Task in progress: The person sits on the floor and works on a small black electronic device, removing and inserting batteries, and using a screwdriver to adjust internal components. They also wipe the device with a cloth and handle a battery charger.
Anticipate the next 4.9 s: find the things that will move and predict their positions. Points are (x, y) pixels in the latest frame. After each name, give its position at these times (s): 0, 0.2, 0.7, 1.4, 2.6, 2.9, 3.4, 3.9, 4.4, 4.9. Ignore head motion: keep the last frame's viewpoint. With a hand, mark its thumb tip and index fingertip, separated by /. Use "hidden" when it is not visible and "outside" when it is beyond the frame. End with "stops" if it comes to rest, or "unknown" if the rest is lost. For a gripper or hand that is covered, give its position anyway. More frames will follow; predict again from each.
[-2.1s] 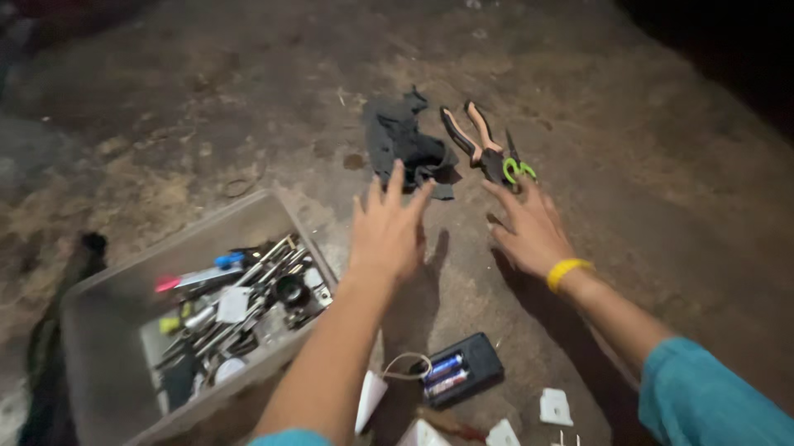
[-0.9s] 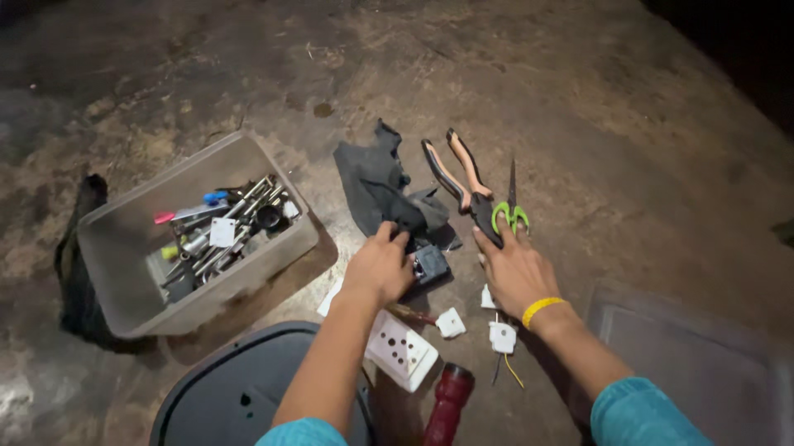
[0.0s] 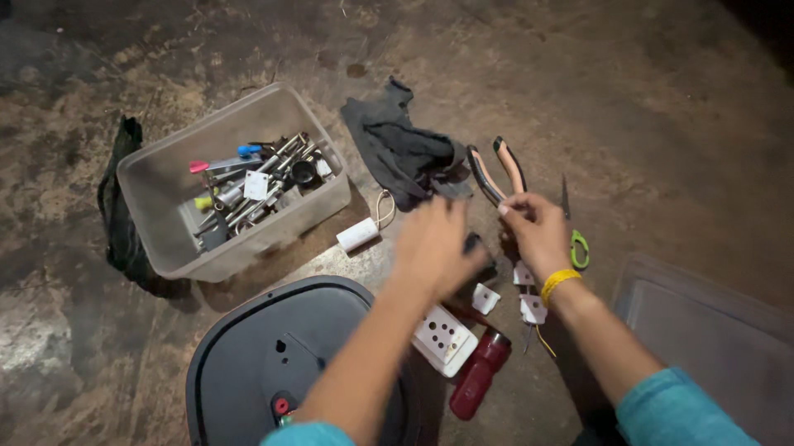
small black electronic device: (478, 260) (470, 244) (448, 271) (350, 321) (397, 376) (426, 367) (442, 362) (454, 409) (439, 425) (441, 431)
thin pale wire: hidden hidden hidden hidden (338, 324) (358, 318) (307, 267) (310, 311) (296, 298) (316, 295)
left hand: (478, 258)/(455, 207) (486, 267)/(469, 222) (463, 300)/(432, 238) (371, 332)/(313, 289) (326, 300)/(328, 296) (338, 284)/(348, 288) (322, 272)/(334, 273) (280, 293)/(305, 302) (267, 281)/(297, 284) (285, 267)/(319, 297)
right hand: (502, 209)/(501, 207) (530, 191)/(526, 192) (513, 191)/(497, 187) (401, 286)/(388, 253) (350, 349)/(358, 325) (396, 323)/(373, 324) (389, 329)/(407, 350) (398, 380)/(373, 356) (381, 384)/(356, 362) (386, 386)/(353, 341)

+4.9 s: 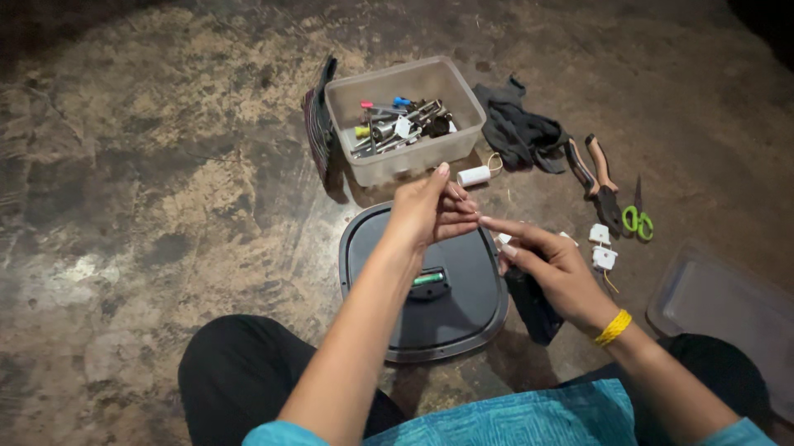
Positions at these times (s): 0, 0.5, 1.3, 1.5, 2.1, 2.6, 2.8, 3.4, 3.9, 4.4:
small black electronic device: (531, 301) (536, 256) (530, 270) (523, 271) (577, 279) (584, 305) (579, 292) (466, 279) (459, 279) (485, 301)
thin pale wire: (457, 191) (456, 180) (456, 162) (425, 151) hidden hidden hidden (364, 144) (370, 181) (412, 176)
left hand: (441, 165)/(458, 194) (450, 164)/(463, 184) (447, 149)/(462, 163) (440, 149)/(458, 162) (426, 189)/(426, 185) (445, 214)/(455, 186) (446, 218)/(446, 188) (379, 150)/(393, 155) (401, 170)/(418, 179) (445, 187)/(451, 207)
right hand: (506, 251)/(485, 219) (524, 235)/(493, 198) (512, 221)/(498, 191) (507, 219)/(492, 191) (469, 261)/(432, 240) (479, 258)/(469, 249) (476, 257)/(480, 256) (447, 279)/(447, 255) (445, 263)/(439, 253) (460, 292)/(452, 266)

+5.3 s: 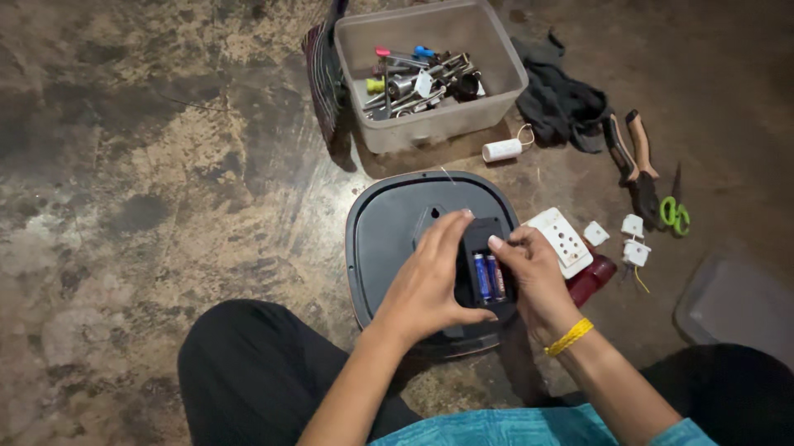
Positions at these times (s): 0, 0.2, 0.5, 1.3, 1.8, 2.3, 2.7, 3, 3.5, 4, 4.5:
small black electronic device: (484, 265) (469, 261) (456, 256) (487, 270) (490, 256) (478, 256) stops
blue AA battery: (496, 278) (480, 271) (468, 267) hidden hidden (480, 270) stops
blue AA battery: (483, 278) (466, 272) (456, 267) (483, 289) (485, 267) (468, 264) (469, 263) stops
thin pale wire: (448, 175) (426, 180) (416, 188) (432, 153) (495, 186) (487, 163) stops
left hand: (491, 318)/(464, 213) (477, 310)/(446, 215) (469, 303)/(432, 212) (489, 314)/(472, 225) (495, 300)/(482, 237) (478, 299)/(453, 236) (476, 297)/(460, 233) (472, 301)/(457, 236) (483, 287)/(459, 232) stops
right hand: (496, 238)/(507, 238) (491, 247)/(490, 239) (485, 269)/(468, 243) (490, 273)/(500, 262) (500, 287)/(498, 247) (475, 294)/(492, 257) (477, 295)/(486, 255) (474, 292)/(489, 257) (489, 271)/(496, 236) (497, 284)/(491, 254) (501, 269)/(494, 249)

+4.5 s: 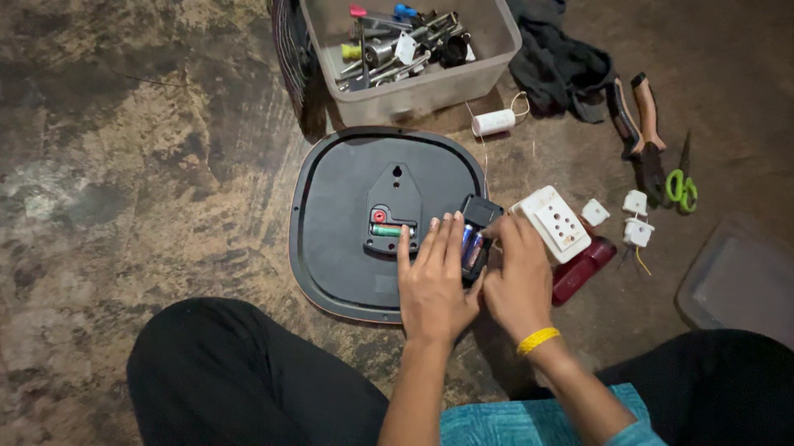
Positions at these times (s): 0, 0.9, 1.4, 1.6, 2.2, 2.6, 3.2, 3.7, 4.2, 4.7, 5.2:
blue AA battery: (474, 250) (476, 250) (477, 250) (475, 249) (478, 245) (475, 248) hidden hidden (473, 245) (473, 242) (518, 184)
right hand: (498, 254)/(490, 233) (481, 228)/(489, 215) (515, 249)/(480, 223) (507, 259)/(481, 226) (488, 260)/(488, 225) (511, 263)/(474, 220) (507, 250)/(484, 231) (496, 246)/(476, 227) (473, 267)/(475, 218) (470, 261)/(488, 232) (517, 196)/(529, 167)

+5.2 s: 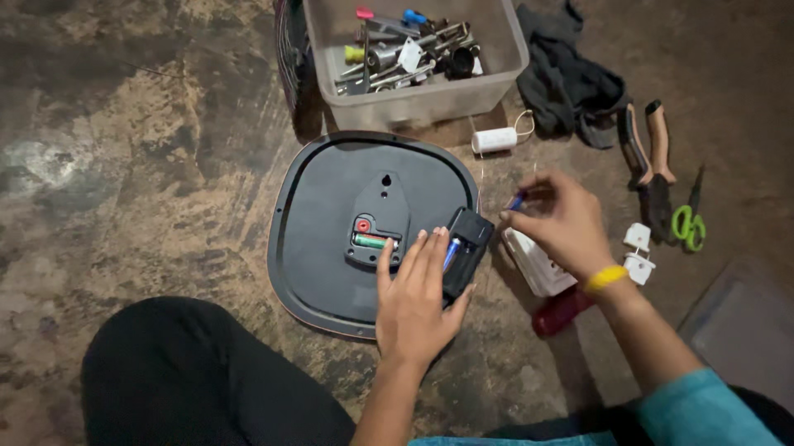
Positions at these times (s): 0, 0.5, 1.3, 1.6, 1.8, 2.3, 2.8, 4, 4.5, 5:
small black electronic device: (462, 250) (459, 253) (459, 250) (463, 240) (461, 252) (462, 248) (463, 248) (481, 242) (468, 253) (469, 247)
blue AA battery: (450, 254) (448, 256) (448, 255) (471, 248) (486, 242) (515, 225) stops
white socket box: (538, 261) (538, 261) (538, 261) (538, 261) (538, 261) (538, 261) (538, 261) (538, 261) (612, 227) (602, 193)
left hand: (466, 287)/(441, 231) (465, 289)/(433, 230) (455, 299)/(437, 234) (443, 282)/(440, 229) (464, 293)/(437, 232) (466, 286)/(437, 227) (469, 287)/(437, 229) (482, 234)/(471, 196) (469, 281)/(439, 224) (474, 282)/(439, 239)
right hand: (511, 218)/(526, 189) (527, 252)/(525, 216) (477, 262)/(465, 237) (447, 275)/(446, 264) (490, 246)/(496, 230) (535, 212)/(528, 195) (689, 248)/(683, 237) (669, 250)/(666, 238) (575, 254)/(618, 214) (561, 237)/(579, 213)

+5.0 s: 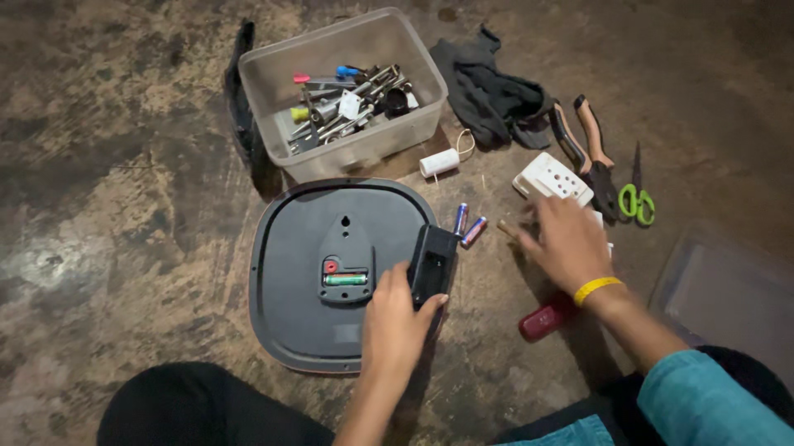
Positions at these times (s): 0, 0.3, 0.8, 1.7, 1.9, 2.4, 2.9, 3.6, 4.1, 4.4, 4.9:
small black electronic device: (432, 265) (432, 267) (447, 262) (500, 279) (505, 278) (489, 279) (444, 296) (466, 305) (471, 316) (464, 301) (498, 319)
amber-handled screwdriver: (510, 230) (535, 230) (548, 232) (553, 243) (555, 245) (539, 255) (523, 266) (514, 280) (525, 291) (526, 278) hidden
left hand: (443, 298)/(404, 263) (444, 311)/(403, 268) (430, 286)/(443, 290) (482, 342)/(457, 285) (491, 343)/(466, 282) (493, 342)/(454, 279) (424, 333)/(407, 301) (476, 353)/(444, 307) (473, 362)/(466, 318) (461, 322)/(469, 305) (465, 354)/(450, 308)
right hand: (522, 236)/(534, 211) (531, 242)/(538, 221) (580, 221)/(572, 225) (559, 239)/(535, 240) (565, 239)/(540, 250) (544, 237)/(523, 247) (499, 251)/(477, 247) (473, 290)/(467, 242) (486, 310)/(476, 268) (484, 282)/(481, 262) (485, 297)/(527, 282)

